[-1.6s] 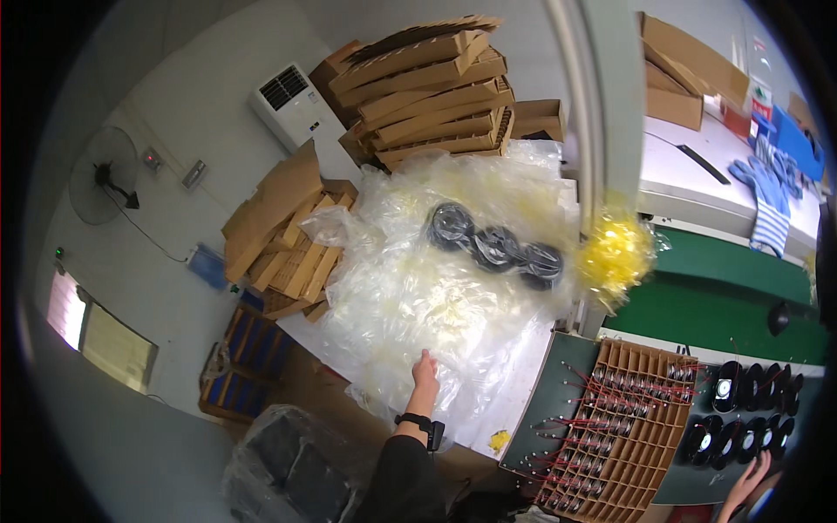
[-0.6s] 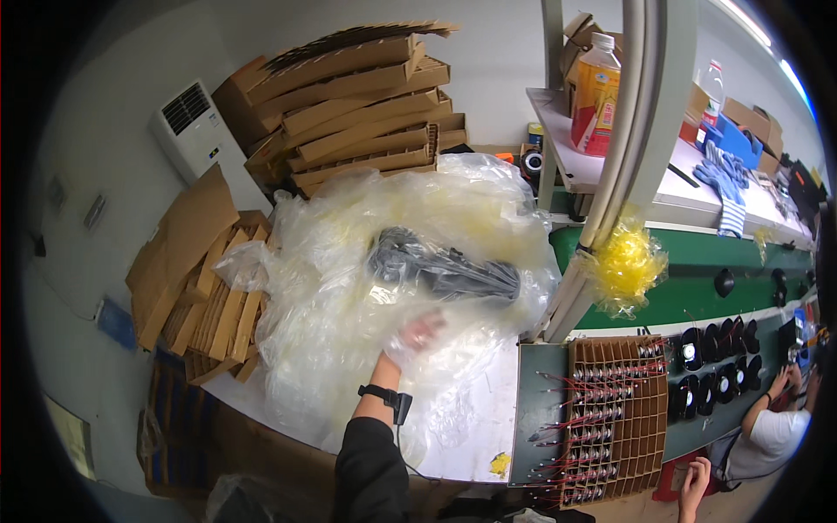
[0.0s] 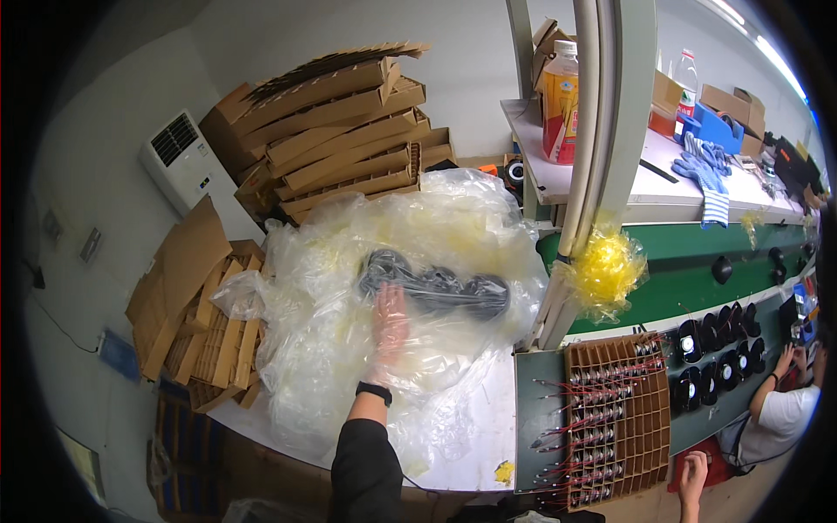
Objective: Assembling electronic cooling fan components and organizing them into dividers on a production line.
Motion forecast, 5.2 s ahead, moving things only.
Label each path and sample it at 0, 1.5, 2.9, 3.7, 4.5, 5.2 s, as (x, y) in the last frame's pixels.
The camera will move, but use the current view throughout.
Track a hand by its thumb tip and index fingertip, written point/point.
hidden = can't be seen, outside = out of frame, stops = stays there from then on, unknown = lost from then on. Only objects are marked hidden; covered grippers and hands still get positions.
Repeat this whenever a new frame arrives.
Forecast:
clear plastic bag: (425, 320) (464, 418) (458, 402) stops
black housing shell with grille: (385, 275) (417, 502) (630, 444) (540, 475) (598, 506) (662, 451)
black domed housing cover: hidden hidden hidden hidden outside (637, 467)
black housing shell with grille: (438, 289) (465, 392) (474, 383) stops
strip of yellowish clear tape: hidden hidden (593, 436) (622, 285) hidden hidden
left hand: (404, 310)/(399, 287) (425, 489)/(405, 486) (569, 427)/(558, 413) (493, 442)/(479, 430) (471, 519)/(478, 522) (514, 438)/(525, 459)
right hand: (689, 463)/(689, 461) (474, 485)/(452, 463) (593, 463)/(601, 456) (626, 287)/(635, 292) (553, 508)/(552, 457) (610, 482)/(619, 443)

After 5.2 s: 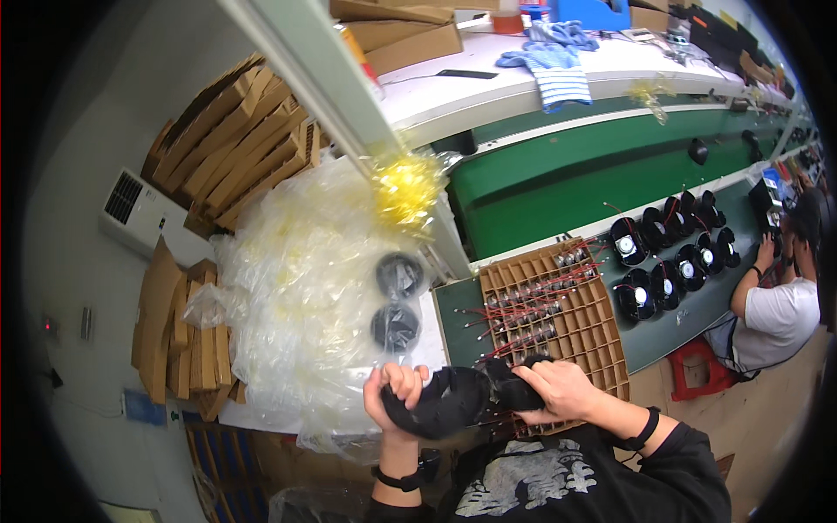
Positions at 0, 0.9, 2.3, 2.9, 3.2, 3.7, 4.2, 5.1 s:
black housing shell with grille: (521, 384) (611, 389) (564, 344) (537, 397) (500, 412) (492, 439) (475, 426) (443, 401)
black domed housing cover: (435, 403) (544, 195) (591, 197) stops
small speaker with red wires: hidden hidden hidden hidden hidden hidden (568, 256) (583, 309)
left hand: (371, 370)/(387, 389) (508, 192)/(521, 189) (423, 260)/(404, 264) (487, 402)/(488, 337) (460, 383)/(514, 380) (463, 428)/(500, 405) unknown
right hand: (524, 413)/(519, 369) (616, 403)/(615, 380) (566, 358)/(569, 330) (540, 433)/(543, 374) (525, 424)/(496, 427) (588, 309)/(589, 303) (560, 258)/(561, 257) (600, 308)/(577, 292)

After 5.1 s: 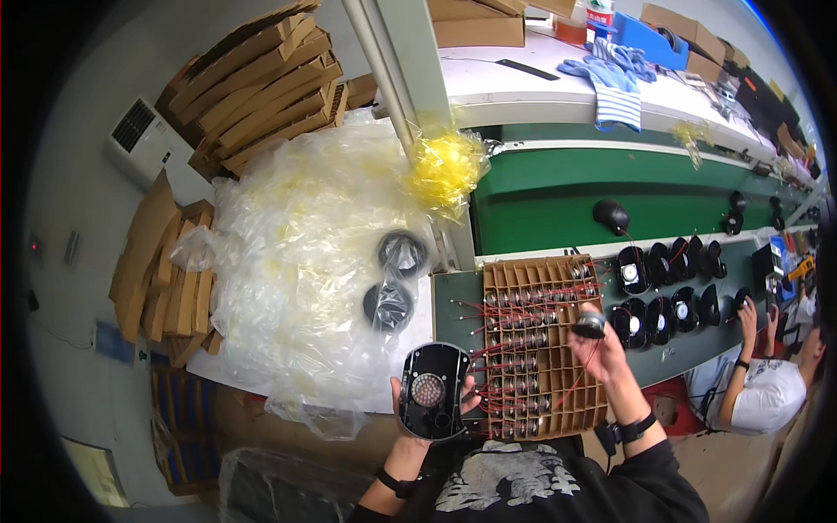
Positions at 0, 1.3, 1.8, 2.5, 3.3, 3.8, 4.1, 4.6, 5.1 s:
clear plastic bag: (377, 327) (377, 327) (377, 327) (377, 327) (377, 327) (377, 327) (377, 327) (380, 329) (361, 336)
black housing shell with grille: (433, 391) (472, 419) (475, 414) (542, 425) (741, 297) (741, 306) (728, 306) stops
small speaker with red wires: (588, 326) (469, 419) (470, 415) (527, 419) (734, 309) hidden hidden hidden hidden
left hand: (388, 377)/(449, 360) (429, 392)/(482, 381) (428, 388)/(479, 377) (504, 384)/(552, 404) (504, 362)/(530, 371) (370, 386)/(387, 387) (355, 365)/(349, 362) (400, 374)/(397, 370) (346, 378)/(347, 360)
right hand: (606, 328)/(585, 307) (480, 439)/(474, 404) (480, 438)/(477, 403) (567, 391)/(564, 389) (741, 322)/(733, 329) (732, 338)/(728, 338) unknown

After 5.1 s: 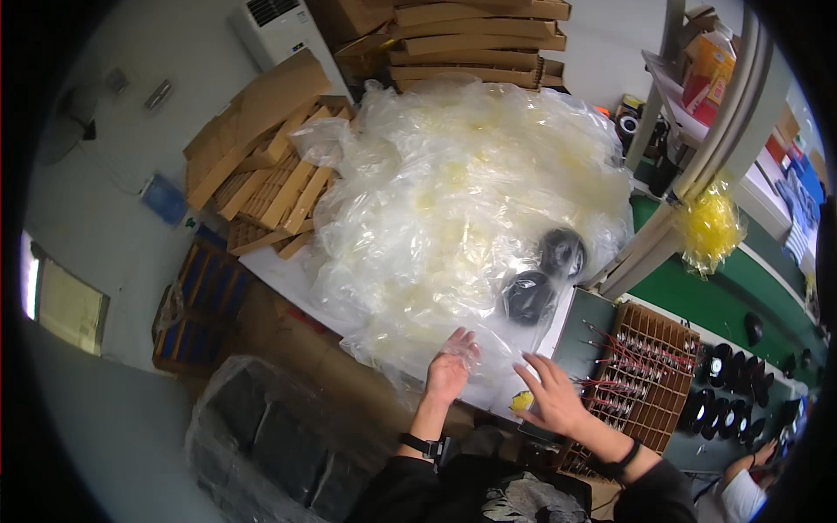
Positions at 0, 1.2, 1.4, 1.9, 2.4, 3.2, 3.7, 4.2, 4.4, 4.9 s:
clear plastic bag: (504, 320) (528, 310) (526, 308) (528, 308) (522, 312) stops
black housing shell with grille: (528, 298) (534, 296) (526, 287) (481, 361) (493, 419) (641, 378) (630, 390) (629, 394) (628, 390) (635, 395)
strip of yellowish clear tape: hidden hidden hidden hidden (519, 414) (639, 398) (645, 392) (640, 395) (633, 402) (638, 417)
left hand: (456, 354)/(462, 334) (530, 320)/(543, 299) (517, 323)/(526, 299) (487, 377)/(473, 354) (432, 404)/(445, 406) (608, 379)/(602, 353) (623, 400)/(618, 362) (620, 394)/(622, 360) (620, 383)/(622, 358) (631, 369)/(625, 349)
right hand: (522, 401)/(523, 367) (511, 373)/(510, 350) (516, 380)/(515, 357) (544, 341)/(535, 321) (524, 444)/(524, 369) (628, 420)/(667, 382) (645, 419)/(652, 403) (638, 414)/(653, 414) (636, 421)/(646, 422) (631, 425)/(649, 431)

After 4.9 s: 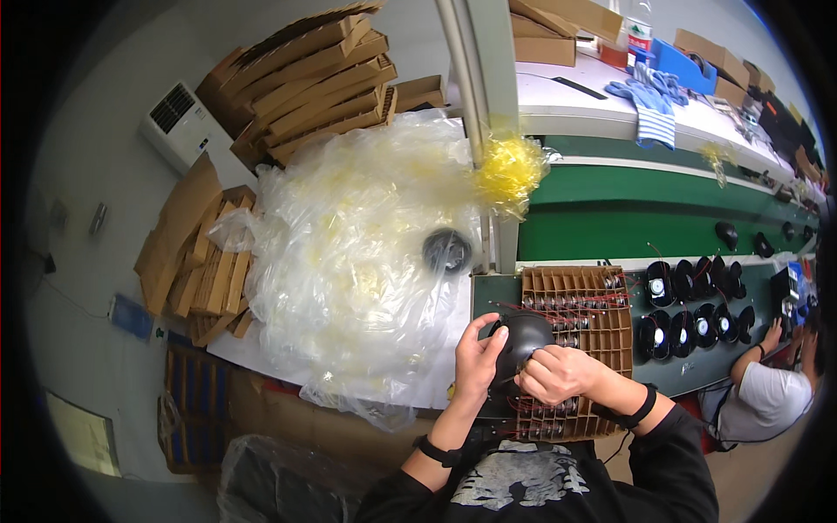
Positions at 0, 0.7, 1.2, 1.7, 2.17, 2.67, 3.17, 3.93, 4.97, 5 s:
black housing shell with grille: (518, 349) (460, 361) (482, 413) (557, 361) (519, 383) (479, 382) (322, 379) (479, 396) (525, 405) (525, 406)
black domed housing cover: hidden hidden hidden (602, 284) (586, 235) (628, 225) stops
strip of yellowish clear tape: (522, 369) (516, 161) hidden hidden hidden hidden hidden hidden hidden hidden
strip of yellowish clear tape: hidden hidden hidden hidden hidden (517, 317) (584, 223) hidden hidden hidden
left hand: (503, 328)/(495, 312) (448, 367)/(432, 347) (455, 377)/(463, 352) (520, 337)/(529, 354) (472, 356)/(486, 368) (440, 357)/(459, 366) (294, 378)/(306, 376) (466, 438)/(470, 419) (500, 391)/(524, 386) (500, 393)/(524, 386)
right hand: (519, 377)/(543, 378) (519, 168)/(537, 171) (520, 440)/(467, 389) (621, 273)/(603, 271) (600, 221)/(590, 229) (534, 315)/(522, 300) (574, 217)/(582, 222) (494, 399)/(502, 345) (604, 281)/(604, 280) (604, 281)/(603, 280)

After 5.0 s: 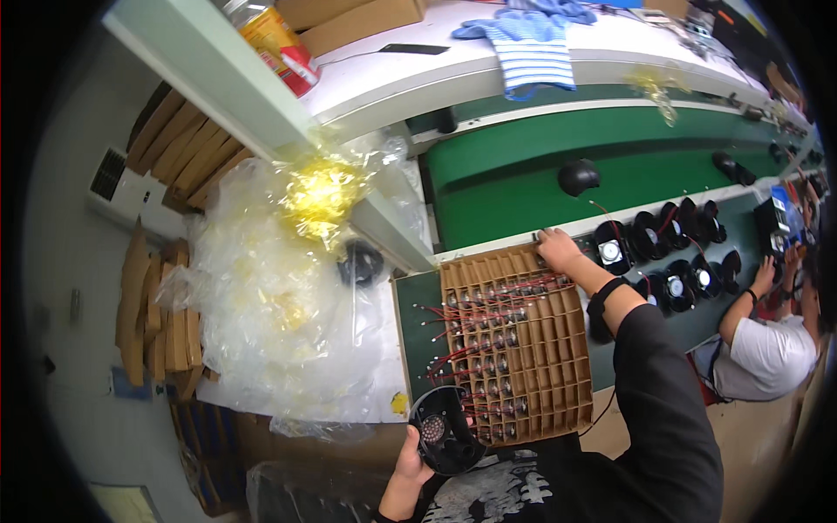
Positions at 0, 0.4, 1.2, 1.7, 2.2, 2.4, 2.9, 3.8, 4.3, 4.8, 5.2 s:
black housing shell with grille: (446, 429) (438, 427) (389, 405) (382, 421) (402, 428) (411, 435) (410, 437) (534, 407) (710, 338) (706, 320) (698, 290)
small speaker with red wires: (547, 260) (552, 256) (499, 385) (406, 427) (376, 443) (383, 445) (390, 443) (532, 400) (710, 335) (708, 322) (693, 281)
left hand: (407, 424)/(448, 403) (399, 426)/(439, 403) (343, 392)/(406, 374) (336, 408)/(392, 387) (353, 411)/(411, 399) (364, 415)/(418, 402) (364, 416)/(422, 405) (464, 392)/(506, 395) (469, 376)/(504, 384) (451, 377)/(484, 380) (351, 400)/(365, 396)
right hand: (546, 253)/(545, 251) (551, 254)/(551, 250) (507, 381)/(478, 369) (432, 442)/(397, 411) (398, 461)/(374, 431) (403, 460)/(385, 432) (412, 459)/(392, 431) (580, 384)/(574, 369) (718, 355)/(713, 354) (701, 336)/(699, 335) (693, 314)/(696, 316)

